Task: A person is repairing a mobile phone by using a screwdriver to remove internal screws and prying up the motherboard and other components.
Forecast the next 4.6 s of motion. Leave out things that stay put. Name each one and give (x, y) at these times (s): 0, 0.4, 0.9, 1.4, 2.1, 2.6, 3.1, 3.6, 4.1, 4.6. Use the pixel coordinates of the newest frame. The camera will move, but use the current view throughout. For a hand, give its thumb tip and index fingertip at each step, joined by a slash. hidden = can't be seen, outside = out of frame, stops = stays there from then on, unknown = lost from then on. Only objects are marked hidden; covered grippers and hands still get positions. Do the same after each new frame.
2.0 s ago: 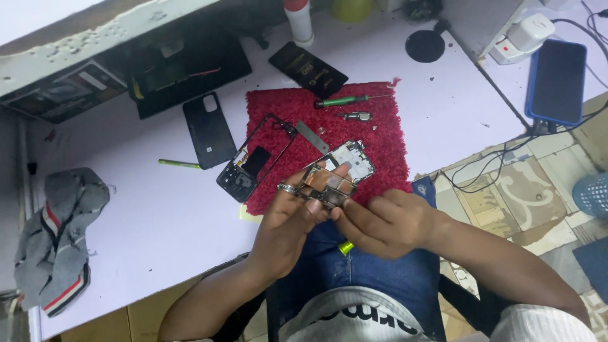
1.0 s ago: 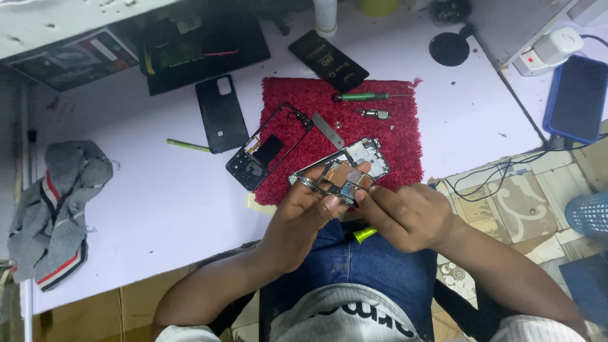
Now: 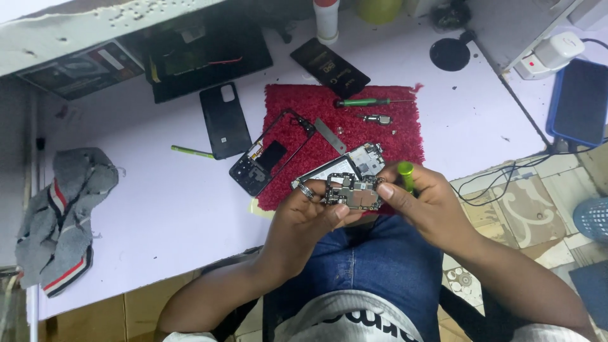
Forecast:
phone motherboard: (353, 192) (354, 196) (352, 199) (343, 198) (320, 194) (308, 179) (312, 164) (363, 132) (370, 138) (367, 142)
lime green metal screwdriver: (407, 177) (412, 177) (406, 183) (422, 203) (412, 192) (406, 186) (390, 151) (403, 135) (404, 124) (401, 133)
open phone body with battery: (340, 170) (340, 170) (340, 170) (340, 170) (340, 170) (340, 170) (340, 170) (336, 155) (328, 160) (315, 162)
left hand: (342, 210)/(343, 195) (351, 215)/(349, 195) (350, 212)/(354, 196) (346, 215)/(346, 190) (315, 205)/(322, 182) (310, 189)/(308, 169) (300, 182)/(300, 164) (336, 214)/(344, 200) (352, 215)/(352, 197) (345, 215)/(324, 178)
right hand: (379, 185)/(372, 187) (380, 186)/(380, 190) (376, 194)/(377, 200) (394, 195)/(384, 194) outside (435, 192)/(368, 161) (364, 159)/(350, 148) (374, 133)/(379, 120) (379, 122)/(381, 120) (382, 133)/(388, 101)

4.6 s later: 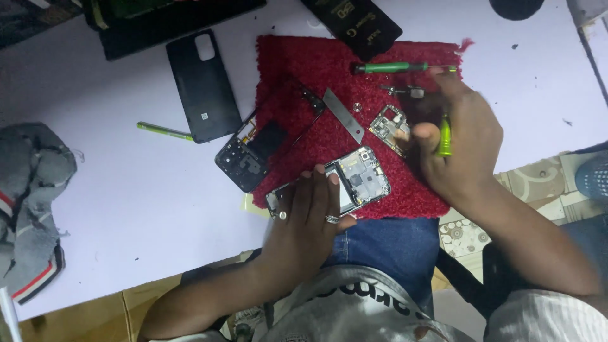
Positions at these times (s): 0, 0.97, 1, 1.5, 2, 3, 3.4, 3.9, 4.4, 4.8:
lime green metal screwdriver: (447, 128) (417, 175) (417, 175) (413, 175) (413, 176) (413, 176) (412, 176) (412, 177) (412, 170) (417, 173)
open phone body with battery: (329, 186) (324, 196) (323, 196) (322, 196) (322, 195) (325, 198) (324, 197) (324, 197) (323, 199) (330, 203)
left hand: (357, 221)/(334, 178) (348, 231)/(345, 182) (348, 231)/(345, 183) (349, 231)/(345, 183) (349, 230)/(343, 182) (350, 230)/(347, 183) (350, 230)/(345, 184) (349, 230)/(345, 185) (348, 230)/(342, 179) (351, 226)/(347, 176)
right hand: (422, 132)/(432, 74) (384, 176)/(397, 179) (383, 176)/(396, 179) (381, 177)/(396, 180) (380, 178)/(393, 179) (379, 182)/(394, 182) (380, 179)/(394, 180) (382, 182)/(395, 183) (383, 181)/(386, 176) (386, 182)/(392, 180)

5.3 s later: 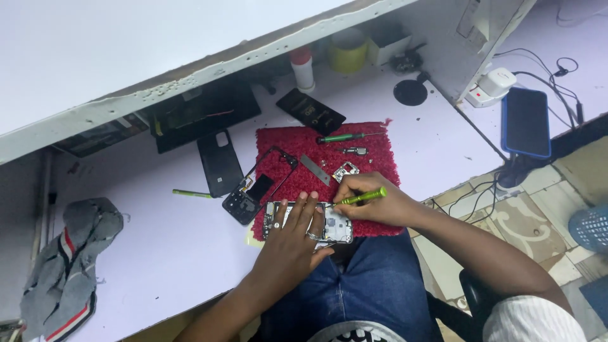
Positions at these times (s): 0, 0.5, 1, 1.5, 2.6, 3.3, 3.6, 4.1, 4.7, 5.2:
lime green metal screwdriver: (359, 198) (363, 198) (360, 198) (359, 200) (359, 200) (359, 201) (360, 201) (361, 202) (362, 202) (365, 214)
right hand: (335, 212)/(337, 208) (333, 212)/(335, 207) (333, 213)/(331, 207) (330, 216)/(331, 208) (332, 217)/(332, 208) (332, 216)/(332, 208) (332, 216)/(332, 208) (332, 216)/(332, 211) (333, 217)/(332, 210) (342, 227)/(334, 230)

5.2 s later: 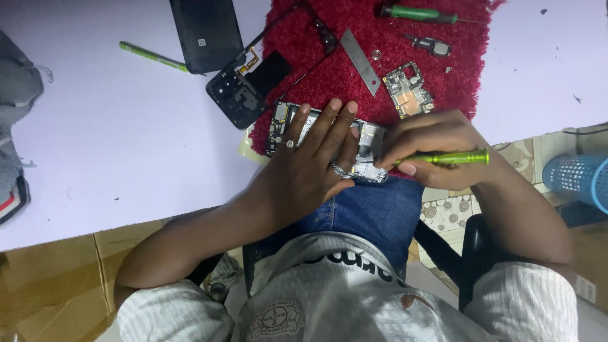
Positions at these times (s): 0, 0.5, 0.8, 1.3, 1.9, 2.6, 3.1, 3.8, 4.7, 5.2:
lime green metal screwdriver: (437, 159) (418, 168) (418, 168) (420, 167) (419, 168) (419, 168) (419, 169) (415, 161) (427, 165) (431, 165)
right hand: (395, 167)/(379, 166) (386, 179)/(383, 172) (384, 177)/(383, 171) (387, 177)/(385, 170) (386, 176)/(385, 168) (387, 180)/(385, 170) (387, 180)/(386, 172) (383, 174)/(383, 169) (395, 180)/(392, 172) (397, 179)/(395, 174)

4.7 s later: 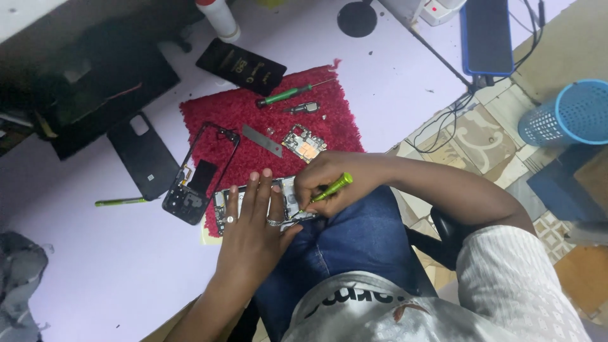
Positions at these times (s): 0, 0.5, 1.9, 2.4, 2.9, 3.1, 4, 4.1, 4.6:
lime green metal screwdriver: (326, 194) (327, 192) (326, 174) (325, 185) (323, 193) stops
open phone body with battery: (265, 204) (265, 205) (258, 206) stops
left hand: (300, 226)/(279, 189) (301, 225)/(278, 188) (284, 224)/(287, 211) (283, 228)/(282, 220) (278, 231)/(278, 224) stops
right hand: (308, 215)/(304, 211) (308, 214)/(305, 211) (303, 193)/(310, 187) (307, 209)/(307, 199) (307, 217)/(306, 206) stops

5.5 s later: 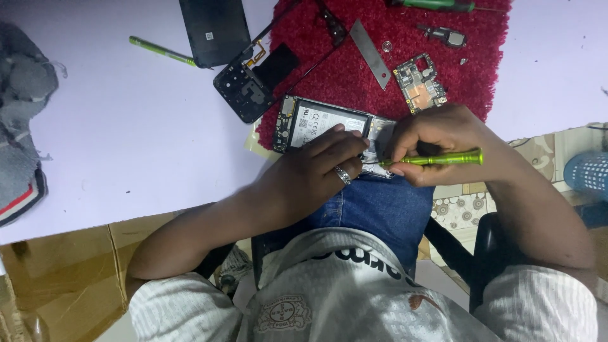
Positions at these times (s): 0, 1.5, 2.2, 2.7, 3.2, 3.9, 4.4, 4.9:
lime green metal screwdriver: (428, 160) (504, 116) (514, 172) (453, 125) (448, 119) (442, 127) stops
right hand: (393, 172)/(397, 163) (459, 115)/(474, 113) (499, 152)/(458, 148) (404, 133)/(419, 111) (403, 124)/(411, 107) (396, 130)/(411, 126) stops

